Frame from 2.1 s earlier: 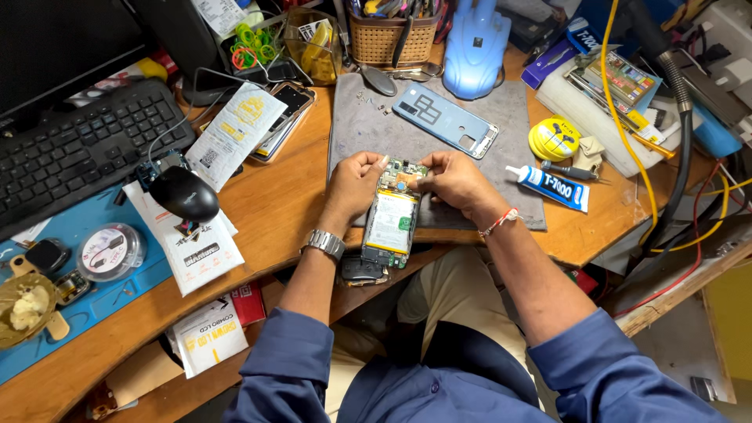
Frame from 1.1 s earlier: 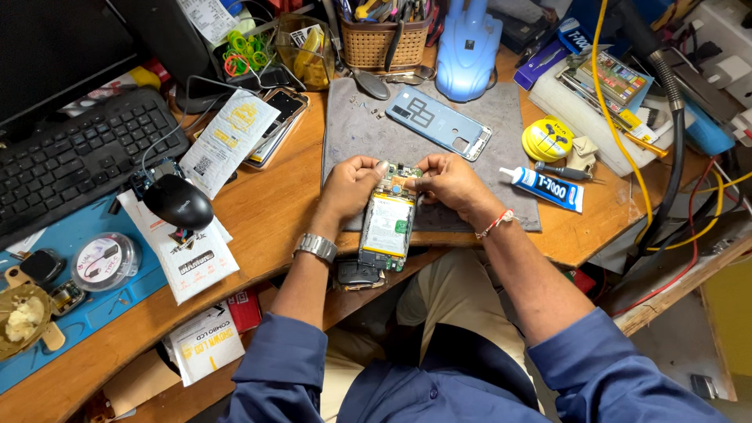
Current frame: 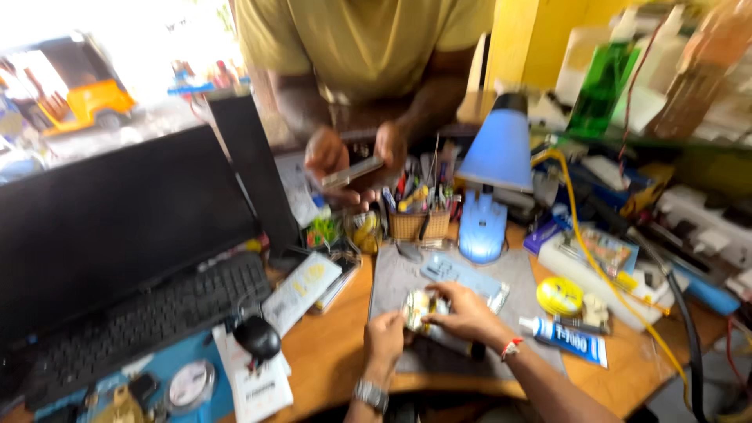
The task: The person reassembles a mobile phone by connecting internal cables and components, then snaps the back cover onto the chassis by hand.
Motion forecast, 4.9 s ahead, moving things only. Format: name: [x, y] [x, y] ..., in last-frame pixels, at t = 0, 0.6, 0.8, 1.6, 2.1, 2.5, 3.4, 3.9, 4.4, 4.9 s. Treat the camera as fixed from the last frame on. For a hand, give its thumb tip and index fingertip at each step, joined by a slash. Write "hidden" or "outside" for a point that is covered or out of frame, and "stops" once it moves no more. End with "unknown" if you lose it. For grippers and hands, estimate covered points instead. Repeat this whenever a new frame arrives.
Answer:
opened phone chassis with exposed battery: [442, 321] [446, 343] [447, 337] [441, 332] [439, 337] [437, 338] [439, 342] [439, 344] stops
left hand: [404, 313]/[410, 314] [400, 325]/[406, 325] [405, 328]/[403, 320] [405, 316]/[410, 323] [412, 318]/[414, 327] [410, 321]/[407, 328] [414, 341]/[401, 319] [414, 341]/[410, 338] [337, 377]/[350, 354] [355, 408]/[365, 388]
right hand: [425, 312]/[429, 285] [436, 363]/[443, 316] [436, 359]/[443, 313] [434, 356]/[439, 309] [433, 363]/[437, 307] [433, 364]/[434, 309] [439, 369]/[431, 308] unknown

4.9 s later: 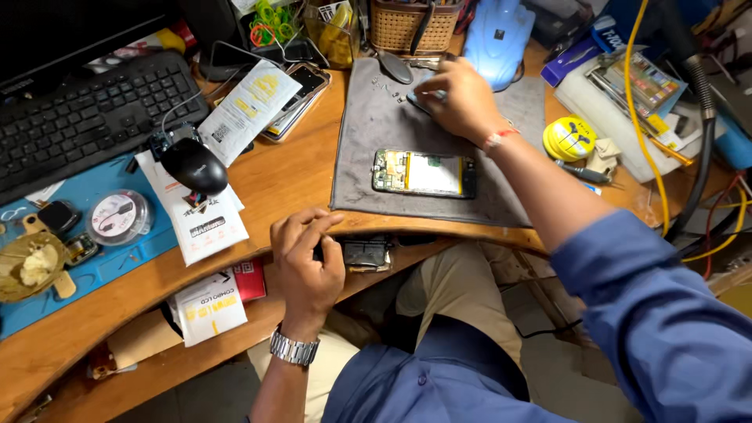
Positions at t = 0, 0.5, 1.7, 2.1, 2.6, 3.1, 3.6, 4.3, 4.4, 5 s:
left hand: [326, 236]/[338, 217] [366, 234]/[357, 207] [401, 219]/[385, 192] [400, 220]/[380, 183] [401, 219]/[386, 191] [401, 221]/[379, 184] stops
right hand: [423, 99]/[420, 93] [403, 164]/[398, 160] [409, 200]/[395, 186] [410, 202]/[400, 187] [407, 201]/[398, 184] [408, 203]/[395, 182] [407, 209]/[390, 188] [420, 154]/[414, 142] [427, 101]/[425, 97] [404, 153]/[401, 149]

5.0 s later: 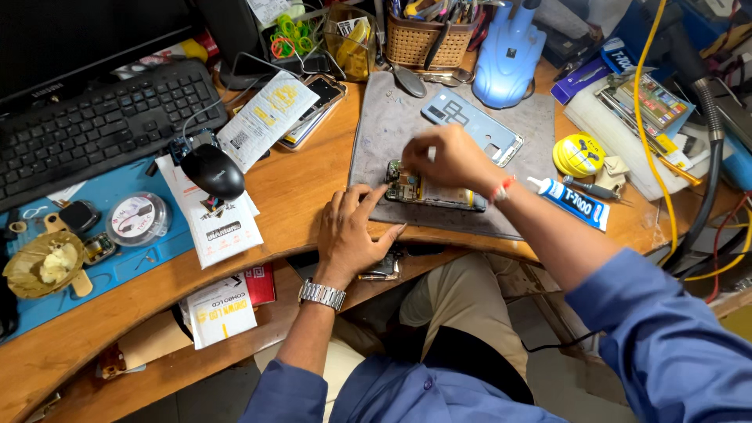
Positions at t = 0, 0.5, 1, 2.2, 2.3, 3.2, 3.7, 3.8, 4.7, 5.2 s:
left hand: [401, 229]/[385, 188] [402, 231]/[393, 206] [401, 229]/[398, 202] [401, 228]/[401, 204] [401, 229]/[402, 201] [397, 226]/[404, 191] [409, 203]/[410, 165] [408, 203]/[409, 168] [397, 196]/[410, 170] [396, 195]/[409, 170]
right hand: [409, 162]/[407, 158] [411, 197]/[405, 191] [409, 193]/[402, 190] [437, 207]/[435, 195] [443, 205]/[442, 190] [487, 203]/[493, 188] [456, 230]/[456, 194] [453, 230]/[456, 194] [423, 224]/[418, 187] [428, 225]/[417, 189]

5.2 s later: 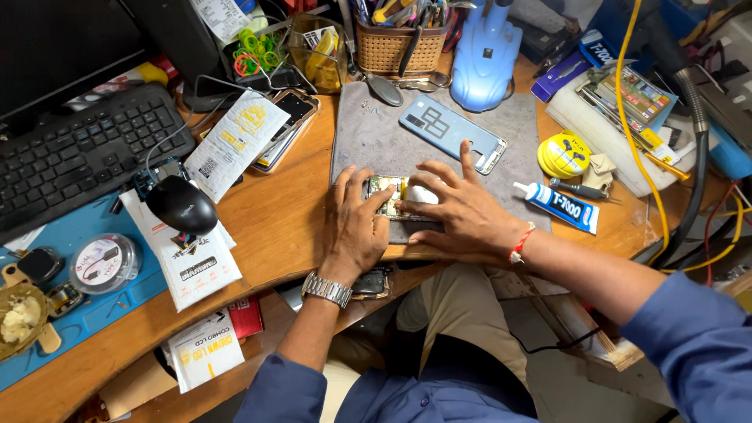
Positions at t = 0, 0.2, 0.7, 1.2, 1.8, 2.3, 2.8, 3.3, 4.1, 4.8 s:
left hand: [378, 216]/[389, 189] [382, 218]/[387, 191] [389, 225]/[391, 208] [394, 230]/[393, 207] [385, 224]/[384, 200] [379, 224]/[381, 201] [375, 226]/[379, 202] stops

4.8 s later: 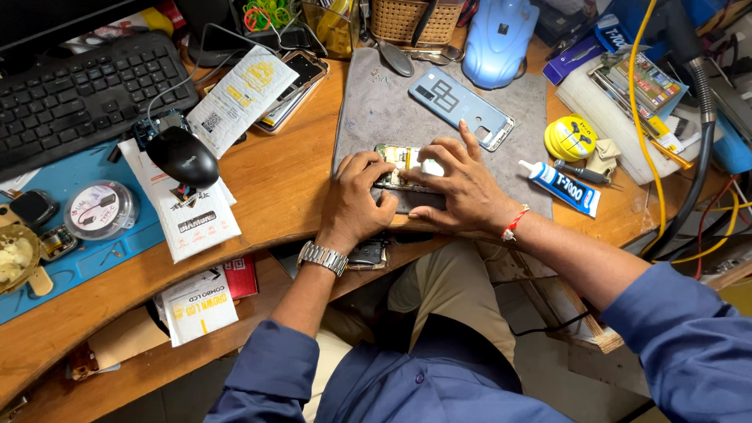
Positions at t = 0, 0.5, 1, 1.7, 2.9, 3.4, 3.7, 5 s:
opened phone chassis with exposed battery: [422, 170] [426, 167] [425, 165] [425, 165] [460, 204] [491, 236] [498, 241] [491, 254]
left hand: [383, 193]/[389, 169] [387, 190]/[393, 165] [388, 189]/[394, 162] [388, 188]/[395, 162] [458, 208]/[462, 203] [483, 235]/[490, 233] [486, 242]/[493, 232] [486, 249]/[492, 241]
right hand: [412, 216]/[400, 174] [412, 210]/[406, 176] [416, 206]/[411, 177] [417, 206]/[411, 175] [490, 200]/[483, 165] [510, 191]/[497, 169] [512, 200]/[496, 178] [511, 210]/[503, 182]

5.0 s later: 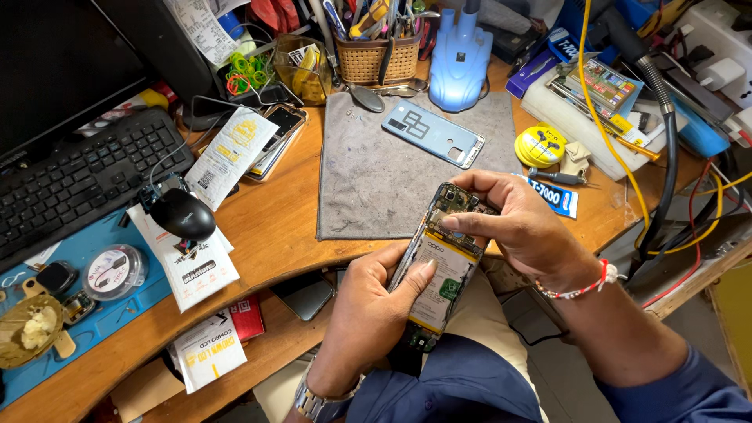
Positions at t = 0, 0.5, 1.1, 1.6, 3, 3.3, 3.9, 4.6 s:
opened phone chassis with exposed battery: [441, 268] [438, 272] [436, 272] [433, 265] [424, 252] [426, 257] [426, 258] [423, 267]
left hand: [432, 264]/[441, 256] [431, 268]/[445, 254] [431, 265]/[444, 253] [424, 259]/[435, 251] [415, 256]/[421, 248] [420, 260]/[422, 257] [420, 262]/[423, 257] [421, 273]/[421, 267]
right hand: [451, 225]/[444, 200] [452, 232]/[448, 211] [445, 231]/[442, 208] [443, 220]/[434, 200] [450, 209]/[436, 176] [430, 218]/[436, 180] [448, 211]/[450, 172] [424, 247]/[429, 235]

